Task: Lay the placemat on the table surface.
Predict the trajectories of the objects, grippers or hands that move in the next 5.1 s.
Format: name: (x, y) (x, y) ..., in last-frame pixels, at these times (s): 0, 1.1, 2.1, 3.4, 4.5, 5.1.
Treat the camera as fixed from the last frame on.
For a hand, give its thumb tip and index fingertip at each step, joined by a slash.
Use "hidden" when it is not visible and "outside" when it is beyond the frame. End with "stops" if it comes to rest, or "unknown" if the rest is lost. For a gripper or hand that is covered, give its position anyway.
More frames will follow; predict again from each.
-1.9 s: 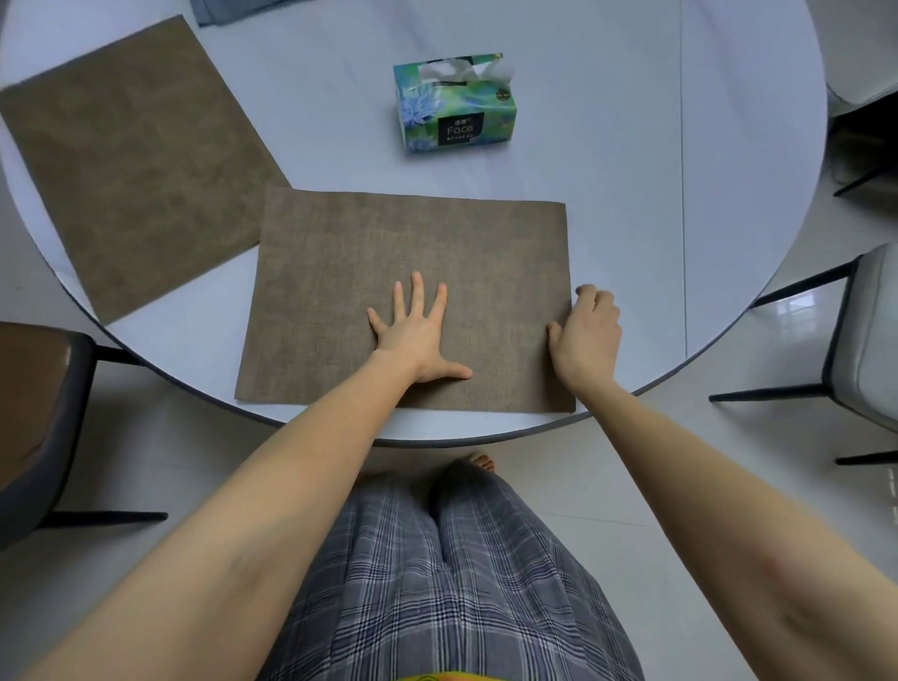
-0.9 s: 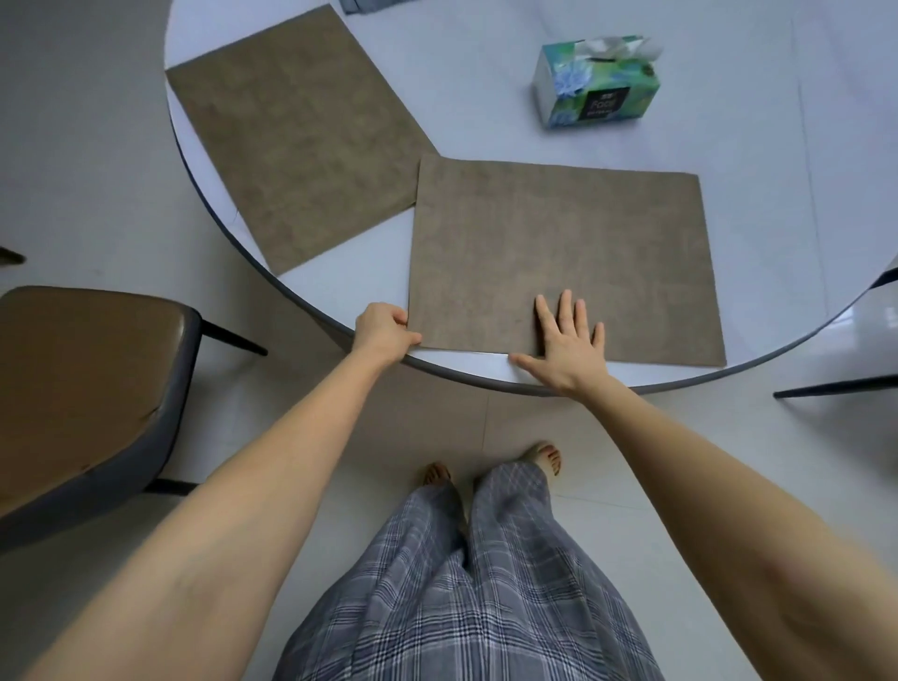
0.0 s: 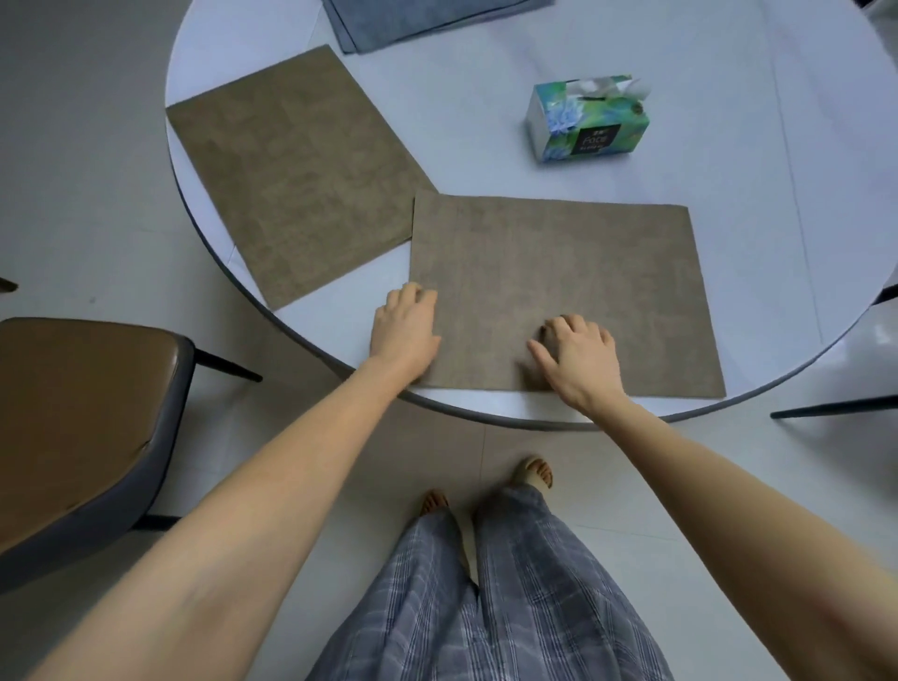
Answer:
brown placemat: (561, 293) (542, 285) stops
blue-gray placemat: (428, 17) (428, 17) (428, 17) outside outside outside
left hand: (438, 332)/(430, 291) (560, 232)/(542, 197) (371, 95)/(339, 49) (374, 8)/outside outside outside
right hand: (532, 337)/(550, 320) (605, 244)/(611, 210) (401, 60)/(410, 53) outside outside outside

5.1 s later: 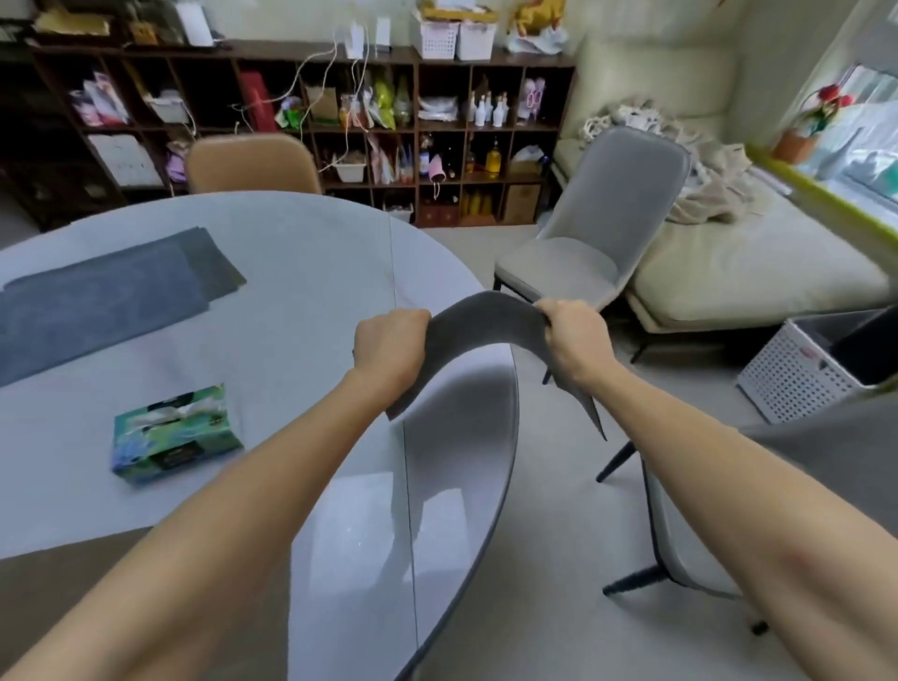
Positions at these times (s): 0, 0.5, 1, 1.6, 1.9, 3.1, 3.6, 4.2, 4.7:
blue-gray placemat: (488, 323) (386, 282) (329, 313) (394, 409) (404, 414) (420, 419) (417, 422) (418, 428) (413, 434)
left hand: (405, 326)/(417, 335) (326, 340)/(337, 339) (254, 372)/(255, 362) (415, 517)/(396, 505) (430, 531)/(420, 527) (467, 540)/(447, 522) (465, 533)/(444, 525) (471, 488)/(454, 489) (501, 398)/(459, 381)
right hand: (553, 326)/(541, 323) (426, 265)/(405, 267) (360, 276)/(339, 286) (460, 394)/(446, 401) (472, 400)/(472, 409) (491, 410)/(490, 415) (493, 410)/(491, 416) (499, 409)/(487, 398) (489, 354)/(495, 353)

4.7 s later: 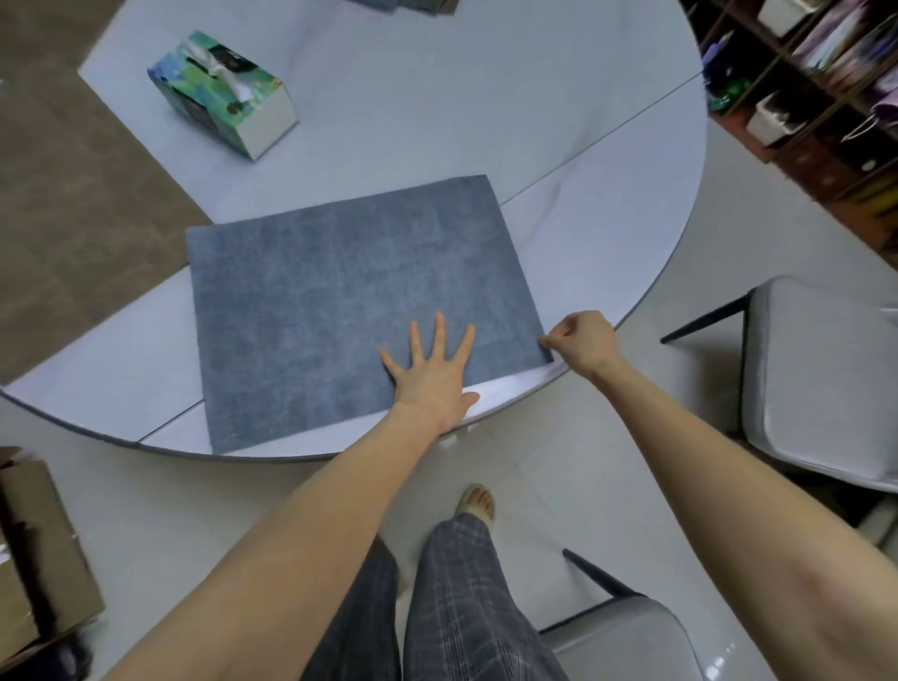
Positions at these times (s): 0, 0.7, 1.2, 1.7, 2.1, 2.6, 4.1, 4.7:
left hand: (479, 388)/(468, 322) (482, 380)/(474, 326) (483, 381)/(473, 328) (451, 336)/(443, 328) (364, 235)/(354, 223) (380, 222)/(359, 210) (408, 345)/(377, 345) (439, 75)/(416, 69)
right hand: (545, 339)/(557, 347) (556, 346)/(568, 351) (560, 346)/(561, 341) (548, 324)/(535, 298) (395, 236)/(392, 197) (434, 203)/(456, 167) (559, 310)/(546, 283) (557, 20)/(545, 20)

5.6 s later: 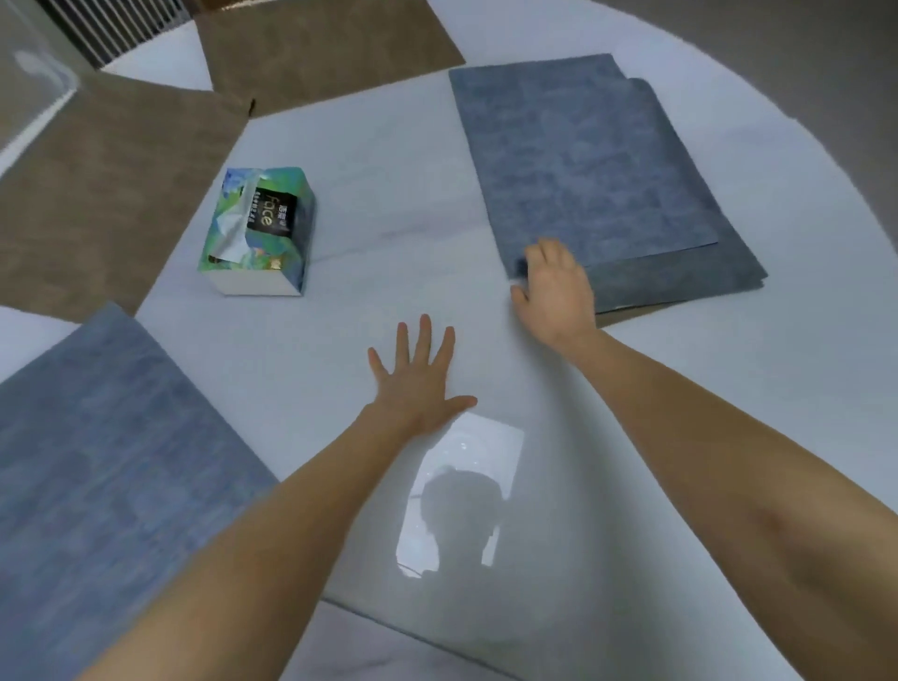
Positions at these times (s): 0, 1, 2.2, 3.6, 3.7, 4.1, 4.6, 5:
blue placemat: (578, 166) (465, 357) (558, 675) (599, 652) (599, 651) (599, 648) (593, 634) (595, 636)
left hand: (474, 393)/(446, 324) (422, 409)/(417, 382) outside outside outside outside outside outside
right hand: (517, 282)/(530, 252) (602, 463)/(599, 481) outside outside outside outside outside outside

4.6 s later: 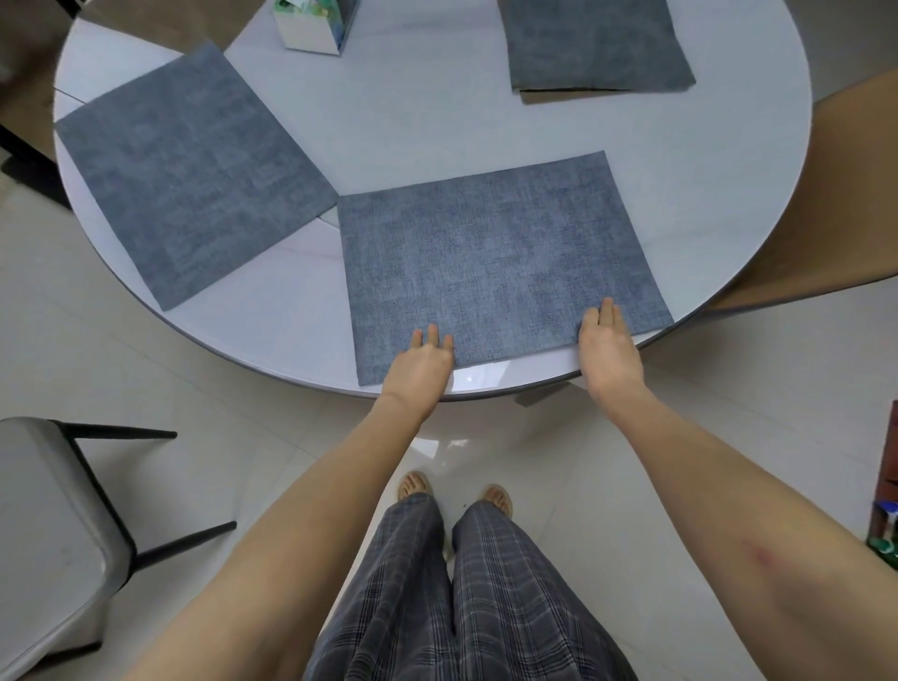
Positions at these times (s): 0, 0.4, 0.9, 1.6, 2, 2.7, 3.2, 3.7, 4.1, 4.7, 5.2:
left hand: (421, 366)/(440, 330) (457, 354)/(451, 294) (496, 289)/(484, 248) (503, 210)/(473, 166) (512, 214)/(471, 188) (482, 176)/(468, 155) (379, 220)/(336, 200) (426, 309)/(396, 276) (424, 311)/(392, 279) (431, 204)/(416, 205) (605, 64)/(583, 64)
right hand: (602, 342)/(598, 310) (526, 323)/(534, 286) (567, 298)/(583, 268) (504, 207)/(509, 172) (582, 166)/(602, 137) (509, 203)/(521, 167) (482, 235)/(493, 202) (483, 233)/(492, 201) (499, 340)/(483, 305) (669, 160)/(675, 172) (672, 62)/(672, 44)

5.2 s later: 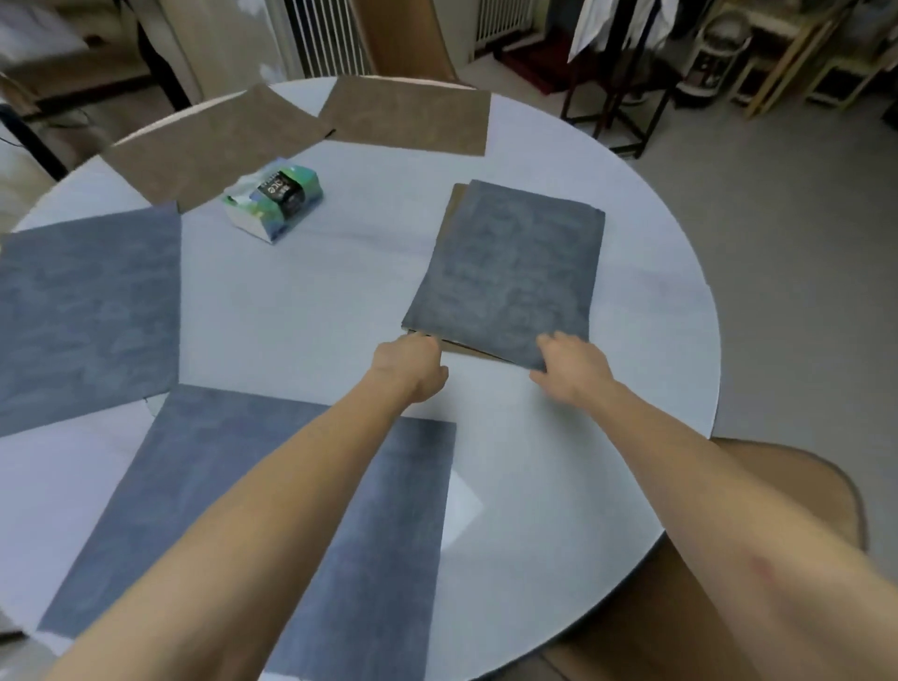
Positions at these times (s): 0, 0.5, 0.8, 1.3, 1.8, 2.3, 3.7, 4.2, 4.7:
gray-green placemat: (512, 270) (516, 266) (511, 270) (513, 364) (502, 346) (510, 361) (572, 380) (574, 386) (555, 397)
left hand: (441, 360)/(434, 345) (467, 385)/(456, 353) (472, 329)/(458, 355) (438, 395)/(442, 370) (525, 383)/(526, 348) (498, 434)/(479, 407) (577, 539)/(572, 557) (590, 526)/(550, 515) (693, 407)/(632, 377)
right hand: (533, 366)/(545, 345) (562, 353)/(551, 349) (550, 332)/(535, 326) (494, 503)/(477, 441) (651, 379)/(627, 338) (685, 299)/(627, 264) (680, 395)/(650, 399) (682, 413)/(665, 410) (682, 333)/(703, 330)

